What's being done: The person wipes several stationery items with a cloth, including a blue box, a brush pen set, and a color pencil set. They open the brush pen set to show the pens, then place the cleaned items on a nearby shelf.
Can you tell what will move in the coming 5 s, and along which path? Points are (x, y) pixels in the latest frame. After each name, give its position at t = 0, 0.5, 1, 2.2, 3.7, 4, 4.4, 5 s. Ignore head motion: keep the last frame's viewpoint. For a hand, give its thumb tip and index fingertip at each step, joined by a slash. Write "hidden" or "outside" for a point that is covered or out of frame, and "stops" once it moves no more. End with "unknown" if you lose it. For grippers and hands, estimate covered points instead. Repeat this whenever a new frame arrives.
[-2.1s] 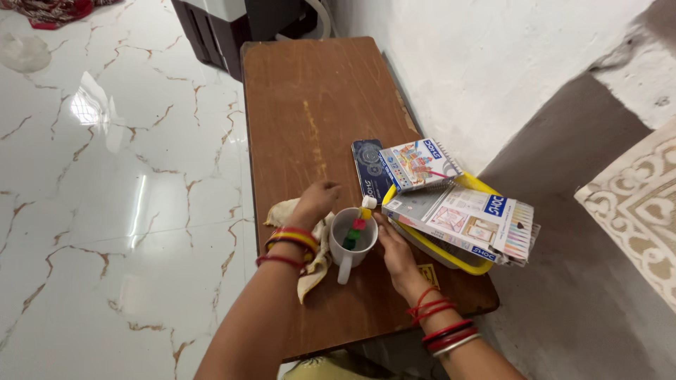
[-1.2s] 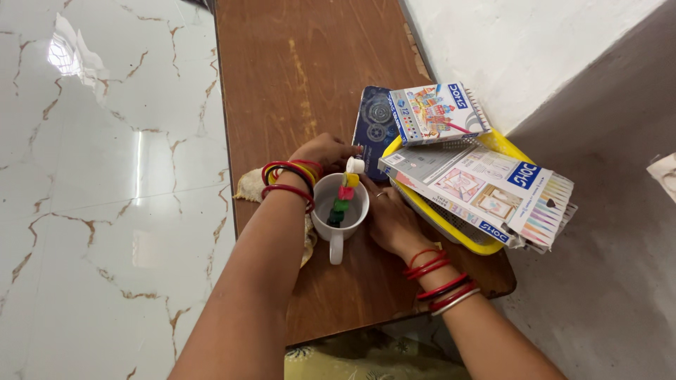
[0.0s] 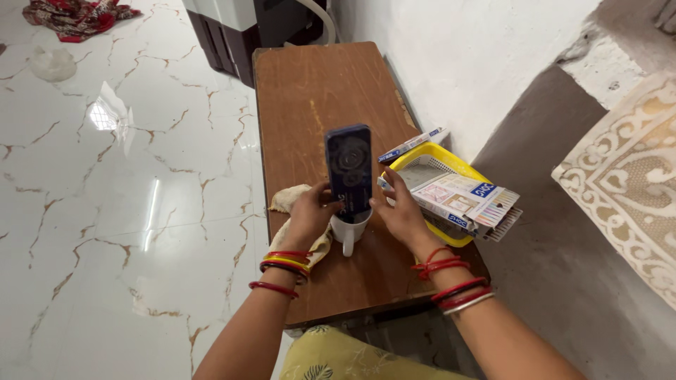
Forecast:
blue DOMS geometry tin: (350, 170) (349, 172) (392, 179) (591, 183) outside outside outside outside
cream wiping cloth: (304, 227) (308, 228) (297, 184) (637, 249) outside outside (672, 344) (594, 202)
left hand: (340, 204)/(334, 185) (317, 209)/(309, 183) (279, 195)/(279, 189) (622, 210)/(572, 206) outside (633, 210)/(627, 172) (666, 255)/(651, 216) (537, 218)/(521, 183)
right hand: (373, 202)/(387, 168) (363, 180)/(371, 171) (406, 183)/(396, 169) (623, 233)/(615, 199) outside outside outside outside

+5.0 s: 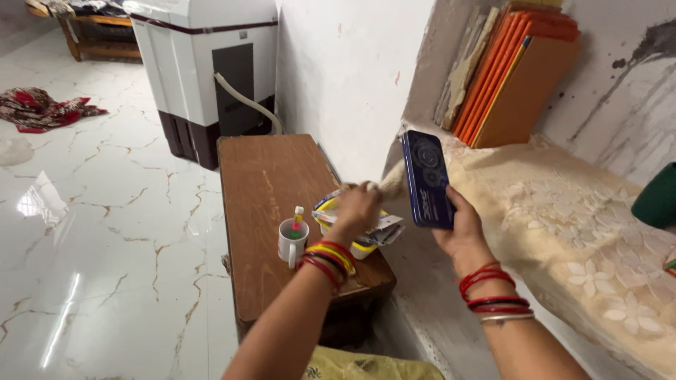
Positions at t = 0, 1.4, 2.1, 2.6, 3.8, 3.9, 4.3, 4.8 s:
blue DOMS geometry tin: (428, 179) (371, 208) (360, 204) (415, 188) (637, 134) (636, 140) (619, 146) (639, 158)
cream wiping cloth: (389, 185) (387, 217) (435, 238) (551, 178) (549, 241) (563, 244) (563, 234) (548, 231)
left hand: (379, 201)/(375, 190) (362, 199)/(358, 200) (347, 198)/(349, 195) (408, 189)/(407, 181) (613, 140)/(615, 130) (611, 144)/(614, 133) (603, 154)/(596, 139) (613, 164)/(611, 150)
right hand: (449, 185)/(436, 181) (411, 229)/(408, 230) (453, 218)/(440, 217) (566, 199)/(558, 200) (547, 208)/(549, 199) (547, 215)/(551, 202) (555, 209)/(555, 207) (549, 211)/(553, 213)

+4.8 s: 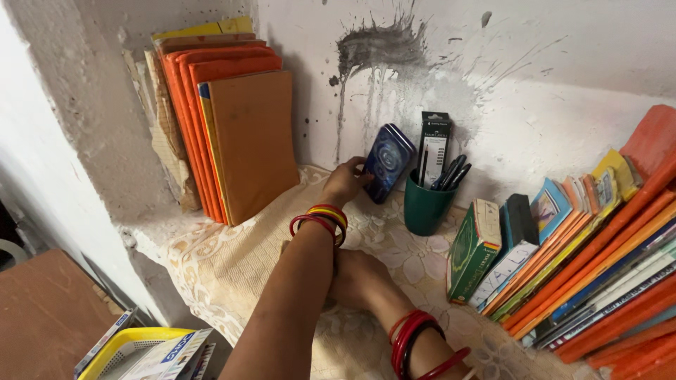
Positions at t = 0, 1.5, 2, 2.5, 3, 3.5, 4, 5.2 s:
blue DOMS geometry tin: (387, 163) (392, 158) (308, 143) (311, 139) (313, 138) (315, 138) (315, 139) (306, 136)
left hand: (371, 176)/(365, 161) (381, 187)/(371, 178) (309, 171)/(295, 169) (306, 176)/(303, 163) (329, 175)/(310, 159) (331, 180)/(317, 163) (323, 180)/(317, 160) (319, 188)/(305, 165)

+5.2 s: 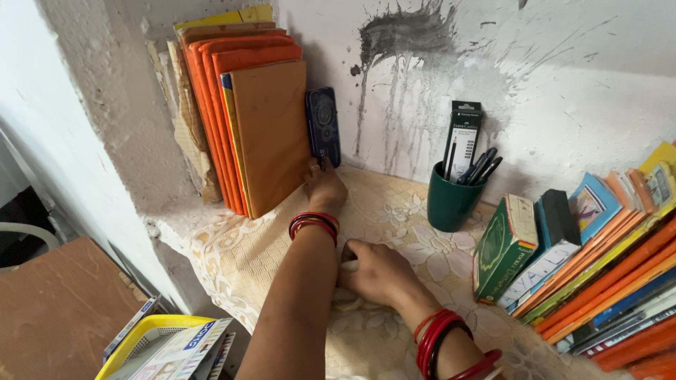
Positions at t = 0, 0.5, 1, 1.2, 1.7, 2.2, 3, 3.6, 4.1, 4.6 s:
cream wiping cloth: (346, 296) (345, 295) (332, 273) (332, 279) (310, 268) (147, 358) outside outside outside outside
DOMS pastel brush pen packs: (186, 353) (186, 353) (186, 353) (186, 353) (186, 353) (186, 353) (186, 353) (186, 353) outside outside
left hand: (336, 181)/(322, 157) (339, 175)/(326, 160) (338, 204)/(333, 193) (319, 243)/(329, 223) (287, 266)/(268, 235) (146, 374)/(154, 348) outside outside outside outside
right hand: (334, 276)/(350, 259) (333, 276)/(347, 260) (321, 276)/(343, 255) (324, 276)/(347, 261) (324, 240)/(338, 245) (172, 368)/(172, 355) outside outside (179, 363)/(189, 366) outside/(207, 370)

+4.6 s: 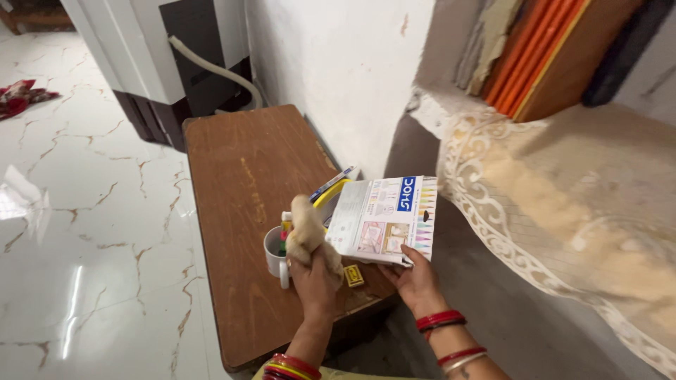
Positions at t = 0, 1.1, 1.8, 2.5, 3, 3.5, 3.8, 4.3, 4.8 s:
cream wiping cloth: (308, 234) (514, 243) (641, 217) (447, 176) (421, 93) (432, 171) (429, 255) (442, 250) (511, 249)
DOMS pastel brush pen packs: (382, 220) (583, 212) (590, 247) (672, 256) (553, 237) (560, 237) (566, 223) (555, 202) (439, 193)
left hand: (322, 246)/(312, 231) (521, 277)/(485, 232) (604, 249)/(592, 179) (462, 202)/(433, 173) (421, 174)/(409, 155) (477, 252)/(472, 226) (557, 332)/(532, 224) (534, 275)/(505, 202) (393, 201)/(377, 184)
right hand: (404, 247)/(397, 240) (599, 267)/(535, 232) (653, 291)/(567, 237) outside/(608, 220) (616, 247)/(539, 221) (617, 247)/(533, 218) (605, 243)/(532, 214) (579, 256)/(510, 201) (531, 227)/(536, 209)

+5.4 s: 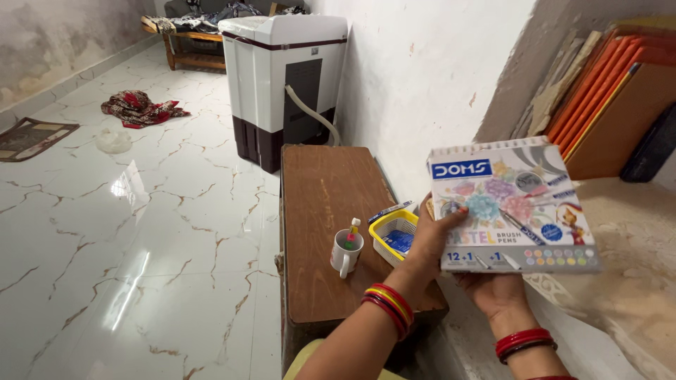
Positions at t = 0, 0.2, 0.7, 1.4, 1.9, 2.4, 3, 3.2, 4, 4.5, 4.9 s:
cream wiping cloth: (470, 277) (465, 275) (531, 288) (666, 314) (655, 144) (540, 189) (435, 195) (516, 175) (451, 209) (538, 186) (522, 193)
DOMS pastel brush pen packs: (509, 209) (508, 213) (499, 193) (432, 191) (437, 196) (446, 205) (474, 216) (459, 219) (461, 198) (469, 223) (467, 227)
left hand: (467, 211)/(456, 196) (468, 211)/(455, 196) (456, 196)/(435, 177) (394, 196)/(399, 190) (388, 198)/(406, 195) (392, 201)/(415, 201) (408, 212)/(427, 211) (407, 212)/(426, 210) (404, 205)/(423, 201) (425, 219)/(438, 218) (438, 232)/(439, 221)
right hand: (501, 234)/(474, 228) (498, 233)/(476, 223) (495, 231)/(481, 226) outside/(662, 214) outside/(671, 160) (556, 193)/(536, 189) (426, 230)/(421, 200) (500, 194)/(499, 171) (420, 263)/(431, 223) (520, 201)/(536, 173) (532, 203)/(527, 188)

